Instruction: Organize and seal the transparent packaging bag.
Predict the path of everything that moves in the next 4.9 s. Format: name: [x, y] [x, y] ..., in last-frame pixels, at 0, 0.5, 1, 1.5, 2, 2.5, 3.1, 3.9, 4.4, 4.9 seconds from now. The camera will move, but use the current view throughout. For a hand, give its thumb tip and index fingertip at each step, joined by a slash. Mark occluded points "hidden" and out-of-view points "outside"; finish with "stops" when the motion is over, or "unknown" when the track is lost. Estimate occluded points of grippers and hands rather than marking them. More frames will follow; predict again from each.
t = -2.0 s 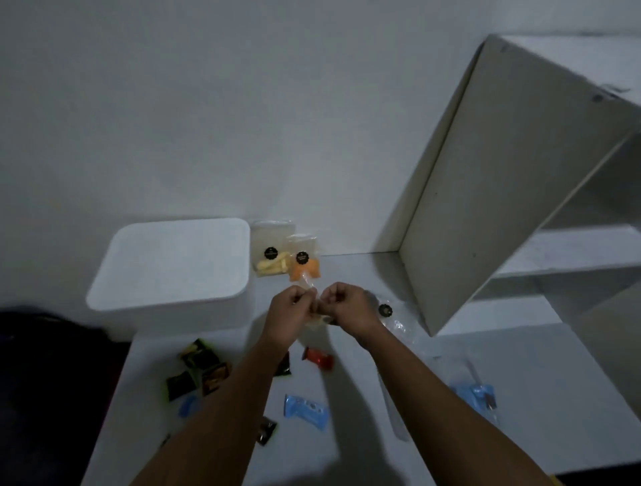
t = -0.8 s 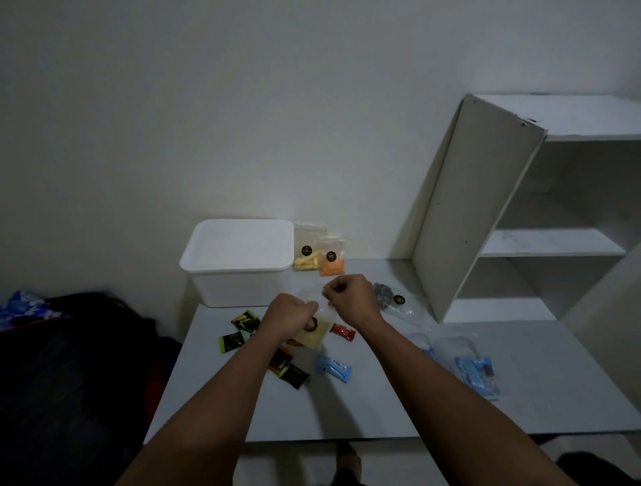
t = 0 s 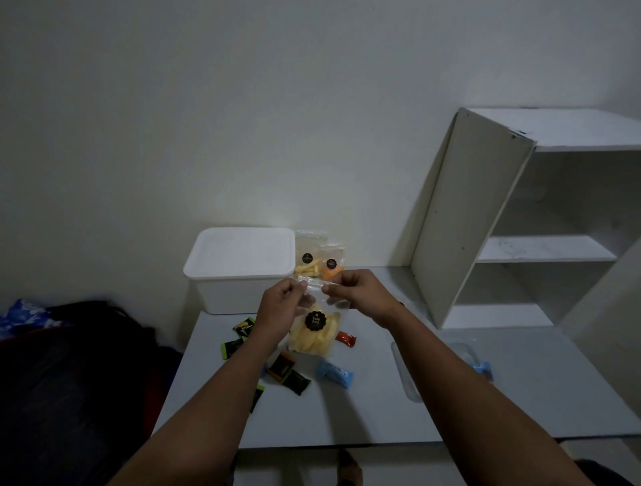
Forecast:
left hand: [302, 284]/[309, 297] [309, 285]/[318, 291] [313, 283]/[320, 286] [313, 281]/[319, 284] [315, 282]/[318, 286] [305, 279]/[312, 288] [302, 278]/[311, 288] [305, 279]/[314, 289] [304, 288]/[313, 296] [301, 289]/[307, 303]
right hand: [325, 288]/[329, 293] [323, 288]/[323, 293] [330, 286]/[329, 290] [329, 282]/[332, 287] [335, 282]/[335, 288] [334, 280]/[333, 286] [330, 278]/[331, 286] [321, 285]/[320, 290] [316, 280]/[312, 290] [318, 293]/[315, 296]

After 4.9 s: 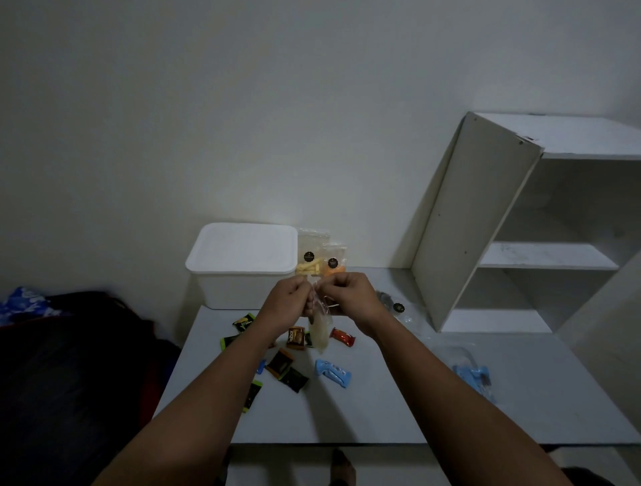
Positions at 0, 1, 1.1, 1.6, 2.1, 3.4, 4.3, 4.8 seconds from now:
clear zip bag of yellow snack sticks: [319, 323] [321, 308] [320, 306] [337, 286] [349, 294] [354, 261] stops
clear zip bag of dark snacks: [396, 307] [396, 307] [396, 307] [396, 307] hidden [390, 300] [371, 283] [330, 315]
left hand: [304, 286]/[310, 301] [312, 287]/[311, 301] [315, 288]/[312, 306] [332, 294]/[332, 304] [344, 284]/[347, 271] [380, 294]/[378, 289] [360, 270]/[362, 279] [323, 286]/[320, 298]
right hand: [321, 291]/[318, 294] [322, 303]/[319, 301] [323, 298]/[320, 297] [341, 294]/[340, 292] [366, 284]/[362, 286] [400, 297]/[415, 292] [367, 277]/[369, 277] [324, 293]/[320, 303]

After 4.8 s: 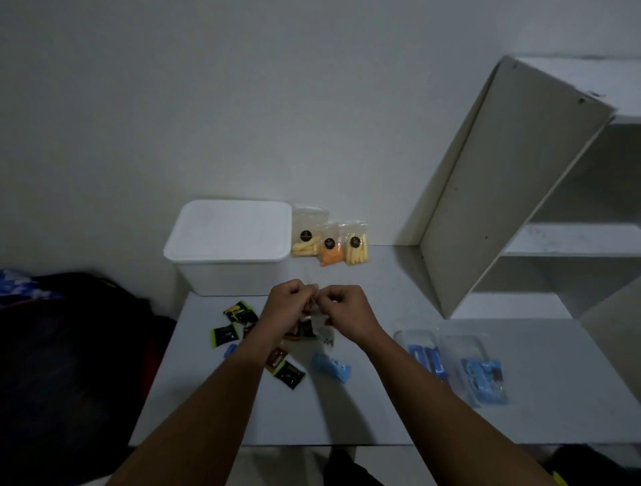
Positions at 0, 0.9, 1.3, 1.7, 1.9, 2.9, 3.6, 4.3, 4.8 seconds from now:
clear zip bag of dark snacks: [322, 326] [310, 346] [310, 355] [307, 363] [313, 359] [306, 352] [308, 348] [311, 343] [311, 349]
left hand: [316, 286]/[312, 303] [293, 300]/[299, 309] [293, 304]/[299, 322] [296, 304]/[302, 320] [304, 306]/[312, 319] [297, 300]/[302, 309] [302, 295]/[307, 302] [304, 293]/[310, 298] [305, 301]/[312, 309]
right hand: [318, 294]/[312, 307] [327, 295]/[324, 305] [318, 309]/[319, 311] [316, 309]/[317, 312] [316, 313]/[317, 315] [324, 302]/[326, 306] [331, 300]/[331, 302] [339, 294]/[335, 297] [326, 302]/[324, 304]

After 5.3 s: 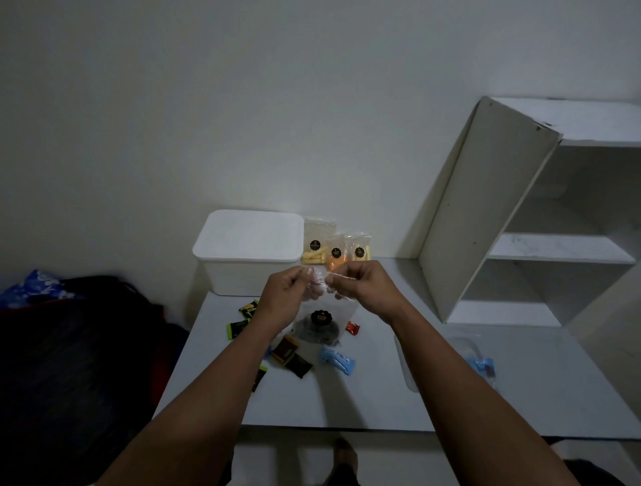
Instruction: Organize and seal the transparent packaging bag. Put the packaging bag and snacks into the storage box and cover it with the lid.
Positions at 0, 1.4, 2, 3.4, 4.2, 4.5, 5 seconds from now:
clear zip bag of dark snacks: [320, 315] [315, 326] [315, 323] [388, 262] [384, 248] stops
left hand: [309, 270]/[319, 281] [312, 292]/[310, 306] [313, 291]/[313, 305] [380, 257]/[381, 252] [347, 232]/[348, 229] [265, 208]/[263, 204] [213, 231]/[209, 239]
right hand: [330, 279]/[330, 284] [323, 284]/[320, 291] [325, 297]/[322, 292] [396, 259]/[393, 259] [358, 249]/[367, 245] [308, 227]/[320, 226] [293, 241]/[297, 241]

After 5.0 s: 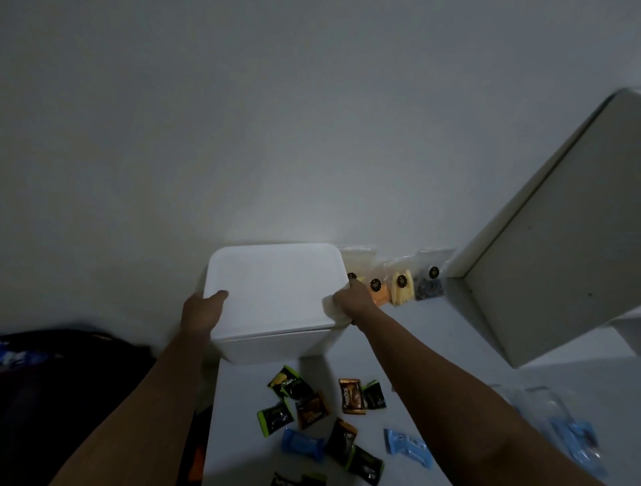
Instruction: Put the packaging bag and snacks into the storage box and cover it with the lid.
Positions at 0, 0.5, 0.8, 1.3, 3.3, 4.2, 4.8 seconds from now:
clear zip bag of orange snacks: [378, 288] [378, 288] [378, 288] [378, 288] [379, 285] [306, 257] [277, 292]
clear zip bag of pale yellow snacks: [356, 269] [356, 269] [356, 269] [356, 269] [360, 270] [267, 265] [247, 285]
white storage box lid: [278, 289] [340, 267] [431, 315] [438, 341] [438, 335] stops
left hand: [226, 294]/[218, 301] [291, 269]/[286, 255] [392, 318]/[391, 295] [394, 355]/[391, 349] [350, 276]/[346, 279] [243, 268]/[247, 277] [248, 293]/[233, 291]
right hand: [342, 298]/[343, 293] [409, 291]/[405, 285] [501, 341]/[494, 347] [500, 349]/[494, 350] [393, 282]/[395, 288] [328, 255]/[321, 254] [280, 284]/[287, 285]

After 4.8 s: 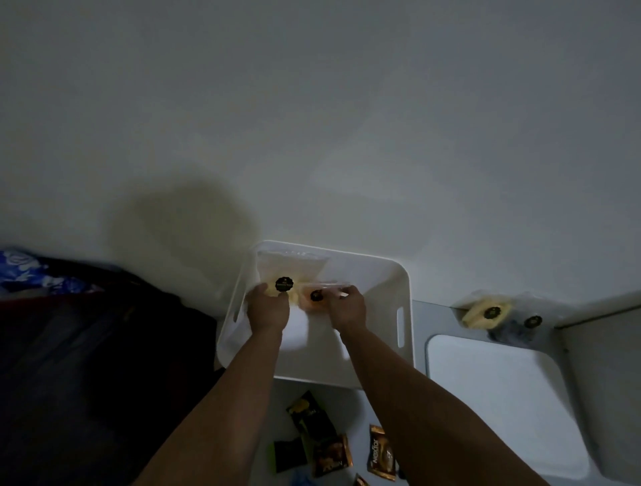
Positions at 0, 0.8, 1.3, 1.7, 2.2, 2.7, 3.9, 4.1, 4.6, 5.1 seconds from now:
clear zip bag of yellow snack sticks: [488, 313] [488, 313] [488, 313] [493, 312] [520, 292] [353, 265] [316, 305] [311, 310] stops
clear zip bag of dark snacks: [527, 323] [527, 323] [527, 323] [533, 320] [562, 311] [412, 263] [354, 311] stops
left hand: [283, 294]/[267, 285] [478, 324]/[478, 320] [517, 343]/[489, 319] [489, 312]/[484, 313] [510, 285]/[510, 288] [337, 271]/[340, 271] [368, 333]/[363, 309] [436, 387]/[437, 373] outside outside
right hand: [325, 292]/[332, 291] [504, 335]/[496, 325] [576, 352]/[580, 349] [530, 319]/[538, 322] [576, 317]/[574, 323] [436, 265]/[430, 267] [424, 343]/[419, 336] [488, 398]/[481, 390] outside outside

